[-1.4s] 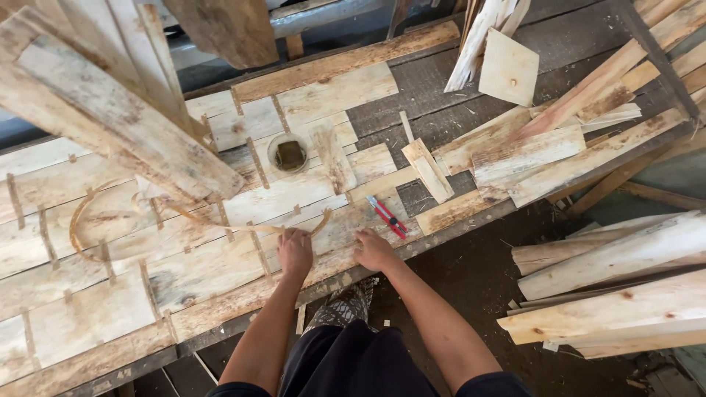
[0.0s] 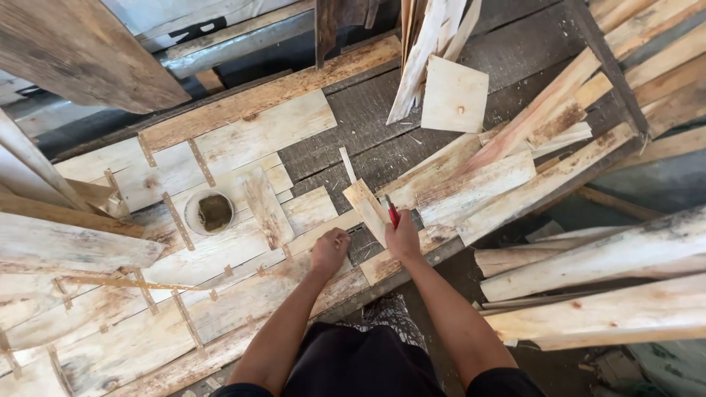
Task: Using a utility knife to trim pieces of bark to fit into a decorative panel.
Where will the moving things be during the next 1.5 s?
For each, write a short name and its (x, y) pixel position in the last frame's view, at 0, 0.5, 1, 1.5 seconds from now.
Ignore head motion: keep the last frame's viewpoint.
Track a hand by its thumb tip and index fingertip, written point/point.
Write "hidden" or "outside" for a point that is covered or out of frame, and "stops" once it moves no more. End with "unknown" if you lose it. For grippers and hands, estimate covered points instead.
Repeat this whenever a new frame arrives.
red utility knife: (393, 214) (388, 205) (377, 200) (371, 177)
short rectangular bark piece: (370, 212) (378, 209) (377, 211) (331, 211)
left hand: (348, 238)/(346, 237) (370, 224)/(361, 218) (370, 221)/(359, 219) (329, 217)/(323, 218)
right hand: (389, 225)/(396, 218) (385, 212)/(395, 202) (374, 212)/(380, 207) (363, 185)/(368, 182)

